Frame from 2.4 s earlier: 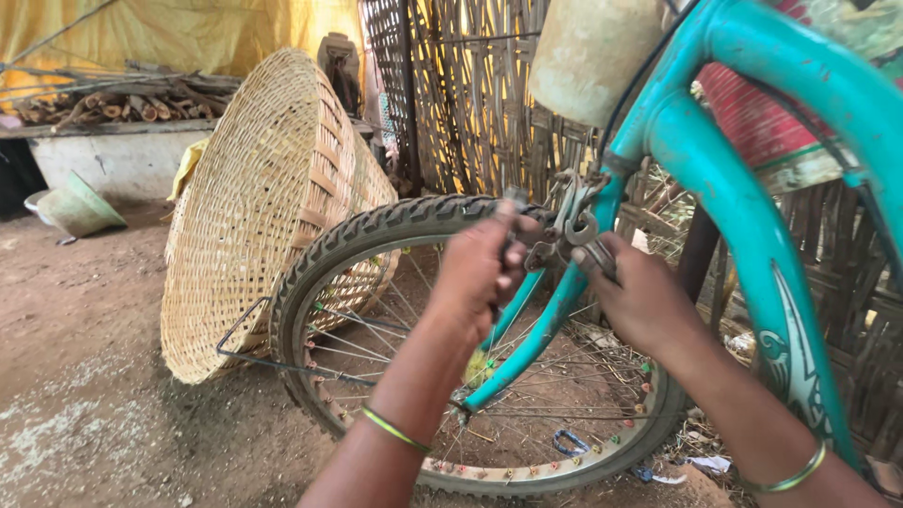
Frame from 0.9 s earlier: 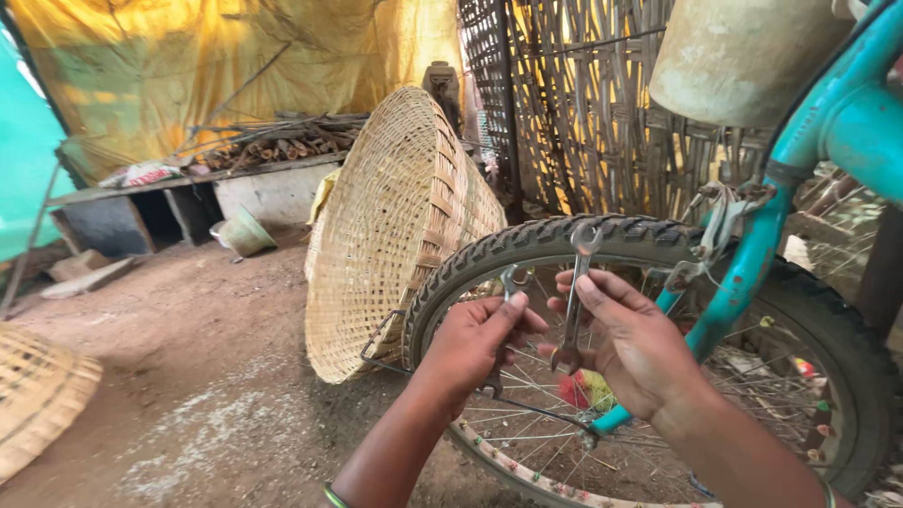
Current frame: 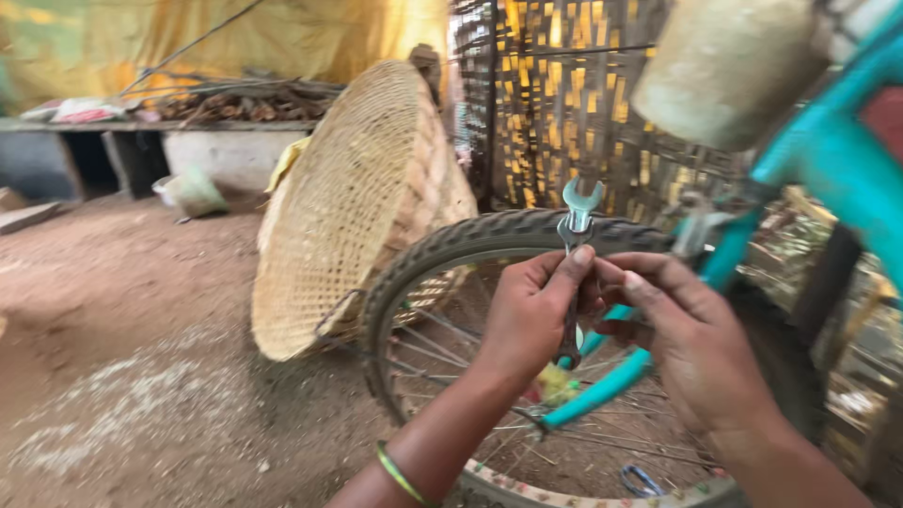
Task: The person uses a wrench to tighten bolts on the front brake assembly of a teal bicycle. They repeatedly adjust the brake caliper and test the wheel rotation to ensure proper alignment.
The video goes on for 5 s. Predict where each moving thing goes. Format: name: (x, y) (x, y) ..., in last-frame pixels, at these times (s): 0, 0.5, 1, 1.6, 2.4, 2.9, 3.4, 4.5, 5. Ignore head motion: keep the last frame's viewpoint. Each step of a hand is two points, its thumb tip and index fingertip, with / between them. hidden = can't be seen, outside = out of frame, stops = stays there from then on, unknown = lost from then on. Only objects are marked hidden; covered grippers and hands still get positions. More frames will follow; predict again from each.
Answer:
smaller open-ended steel wrench: (571, 289) (640, 305) (579, 253) (619, 289) (640, 294) (647, 294) (616, 279) (618, 285) (617, 271)
larger open-ended steel wrench: (577, 261) (644, 282) outside (776, 229) (744, 243) (715, 271) (774, 242) (737, 253) (735, 247)
left hand: (586, 251)/(616, 274) (652, 267)/(676, 292) (607, 237)/(610, 254) (630, 286)/(631, 268) (651, 305)/(629, 263) (657, 312)/(637, 287) (636, 278)/(626, 281) (618, 302)/(634, 248) (605, 281)/(659, 226)
right hand: (637, 278)/(613, 265) (668, 307)/(638, 280) outside (778, 254)/(771, 251) (749, 261)/(748, 230) (734, 303)/(701, 249) (779, 273)/(773, 217) (741, 277)/(727, 227) (738, 268)/(722, 218)

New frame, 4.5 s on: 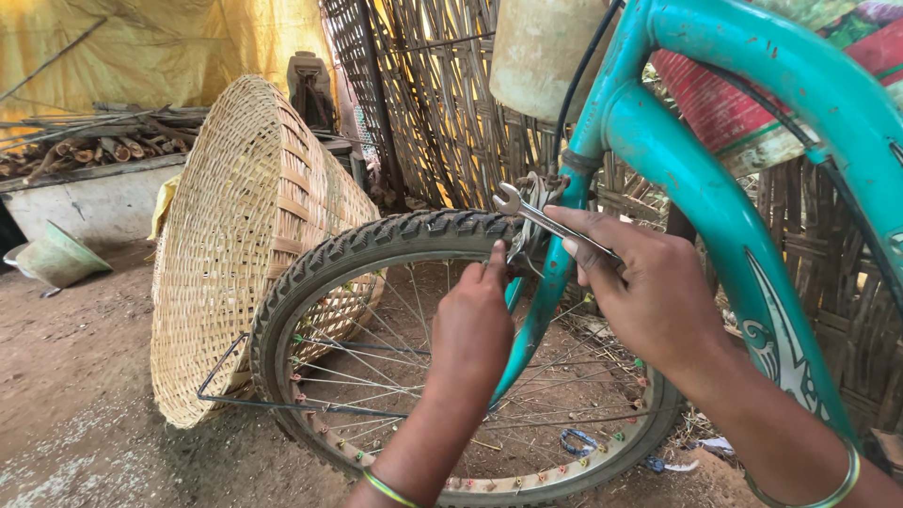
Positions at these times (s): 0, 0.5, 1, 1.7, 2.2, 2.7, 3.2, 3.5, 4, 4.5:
smaller open-ended steel wrench: (490, 277) (481, 265) (454, 267) (515, 270) (488, 276) (428, 254) (479, 276) (500, 282) (500, 274) (315, 172)
larger open-ended steel wrench: (564, 231) (557, 228) (586, 218) (568, 231) (567, 226) (586, 214) (585, 220) (580, 223) (578, 214) (563, 209)
left hand: (493, 293)/(497, 238) (476, 276)/(506, 215) (475, 265)/(477, 243) (520, 293)/(498, 238) (504, 287)/(509, 228) (453, 262)/(453, 250) (479, 269)/(483, 266) (499, 289)/(492, 261) (499, 292)/(502, 225) (336, 160)/(330, 152)
right hand: (573, 252)/(552, 208) (563, 247)/(540, 203) (592, 237)/(571, 190) (574, 248)/(553, 205) (568, 244)/(547, 200) (592, 232)/(568, 181) (588, 236)/(567, 193) (584, 239)/(564, 196) (584, 231)/(567, 182) (569, 233)/(558, 184)

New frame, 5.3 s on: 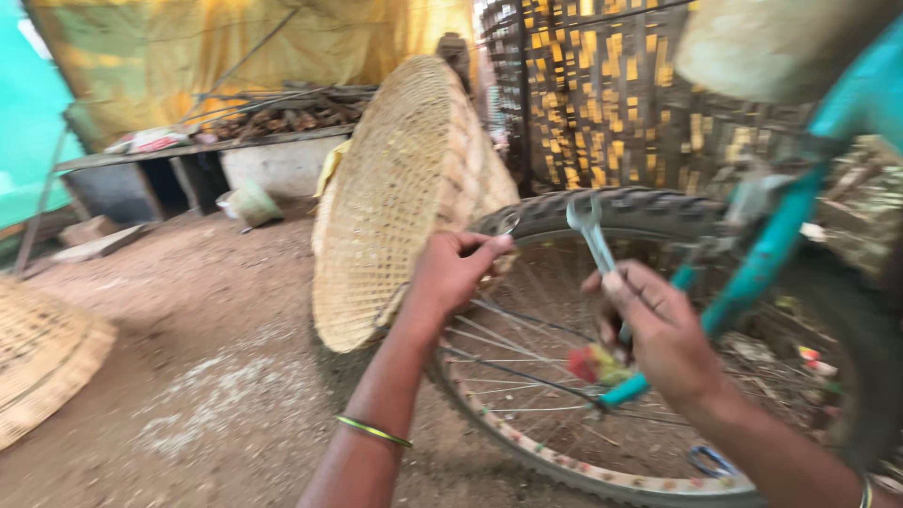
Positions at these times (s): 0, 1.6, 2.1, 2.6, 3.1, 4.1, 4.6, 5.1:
smaller open-ended steel wrench: (480, 247) (446, 251) (537, 301) (706, 405) (589, 276) (678, 279) (694, 285) (702, 278)
larger open-ended steel wrench: (608, 272) (429, 227) (536, 286) (692, 427) (769, 435) (688, 463) (680, 459) (683, 467)
left hand: (510, 243)/(506, 248) (445, 202)/(467, 220) (567, 272)/(573, 286) (752, 408)/(742, 411) (622, 279)/(612, 268) (701, 272)/(689, 270) (705, 291)/(692, 267) (711, 293)/(694, 258)
right hand: (614, 277)/(593, 289) (540, 490)/(537, 491) (545, 443)/(542, 418) (678, 451)/(675, 426) (766, 439)/(708, 427) (688, 471)/(648, 471) (685, 471)/(643, 475) (687, 474)/(644, 479)

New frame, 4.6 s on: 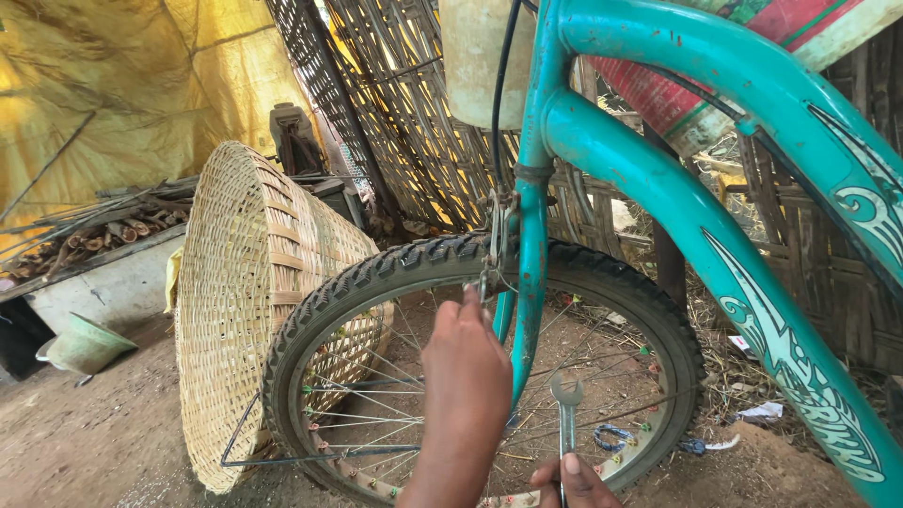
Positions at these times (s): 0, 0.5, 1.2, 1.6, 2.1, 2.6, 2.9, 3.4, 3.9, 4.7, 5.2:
smaller open-ended steel wrench: (474, 310) (477, 303) (476, 292) (414, 264) (421, 301) (455, 305) (472, 302) (469, 291) (414, 281) (470, 302) (462, 302)
larger open-ended steel wrench: (567, 449) (571, 456) (570, 458) (556, 459) (558, 458) (559, 460) (560, 459) (555, 464) (548, 465) (557, 463) (559, 459)
left hand: (480, 315)/(472, 293) (485, 314)/(467, 286) (485, 305)/(469, 258) (426, 260)/(432, 211) (435, 293)/(429, 291) (461, 300)/(463, 302) (481, 304)/(473, 288) (477, 293)/(472, 246) (427, 279)/(424, 252) (470, 335)/(448, 275) (462, 314)/(449, 286)
right hand: (572, 459)/(543, 478) (574, 461)/(546, 481) (576, 462)/(546, 483) (560, 464)/(534, 486) (562, 464)/(534, 485) (563, 463)/(536, 485) (562, 466)/(535, 487) (555, 473)/(531, 493) (548, 475)/(525, 494) (560, 471)/(532, 493) (561, 467)/(531, 487)

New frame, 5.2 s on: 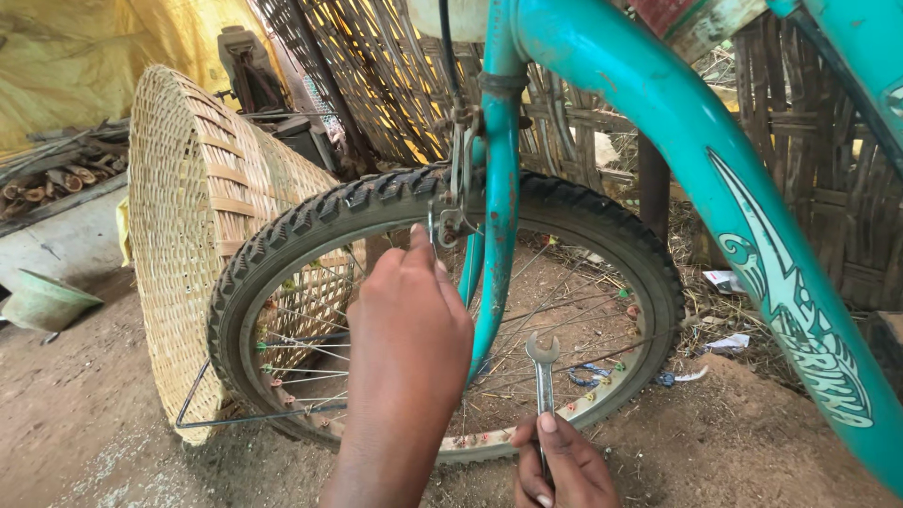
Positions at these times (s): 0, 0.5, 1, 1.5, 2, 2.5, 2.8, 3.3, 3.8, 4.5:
smaller open-ended steel wrench: (430, 254) (446, 244) (444, 234) (371, 224) (416, 247) (437, 256) (444, 250) (433, 247) (440, 242) (445, 230)
larger open-ended steel wrench: (546, 413) (539, 419) (532, 422) (521, 427) (527, 426) (530, 424) (530, 424) (531, 424) (527, 428) (517, 431)
left hand: (431, 269)/(415, 237) (452, 267)/(426, 221) (455, 249)/(435, 191) (390, 218)/(394, 195) (421, 249)/(411, 235) (429, 262)/(421, 246) (438, 267)/(424, 234) (430, 254)/(422, 262) (434, 261)/(421, 220) (459, 245)/(441, 186)
right hand: (548, 422)/(517, 444) (543, 423)/(514, 448) (534, 431)/(508, 452) (523, 437)/(497, 458) (530, 437)/(502, 457) (532, 433)/(506, 454) (532, 435)/(507, 456) (532, 434)/(506, 455) (528, 436)/(504, 459) (519, 438)/(495, 462)

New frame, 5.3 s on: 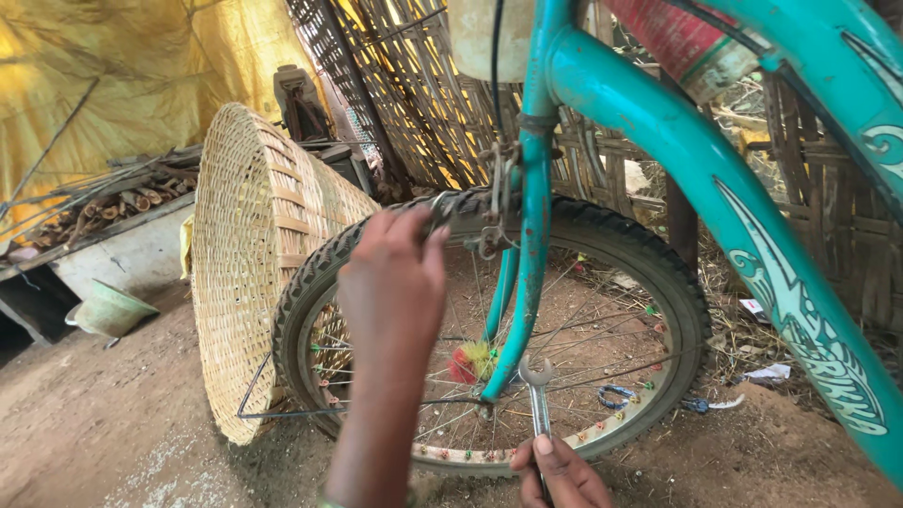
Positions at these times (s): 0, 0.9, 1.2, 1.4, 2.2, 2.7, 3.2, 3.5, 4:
smaller open-ended steel wrench: (420, 237) (467, 247) (472, 247) (474, 245) (440, 227) (427, 256) (446, 243) (461, 247) (480, 251)
left hand: (441, 227)/(426, 213) (473, 239)/(471, 257) (479, 247)/(470, 264) (481, 243)/(475, 257) (453, 222)/(456, 194) (448, 242)/(434, 239) (439, 257)/(439, 233) (466, 252)/(456, 231) (489, 278)/(456, 218)

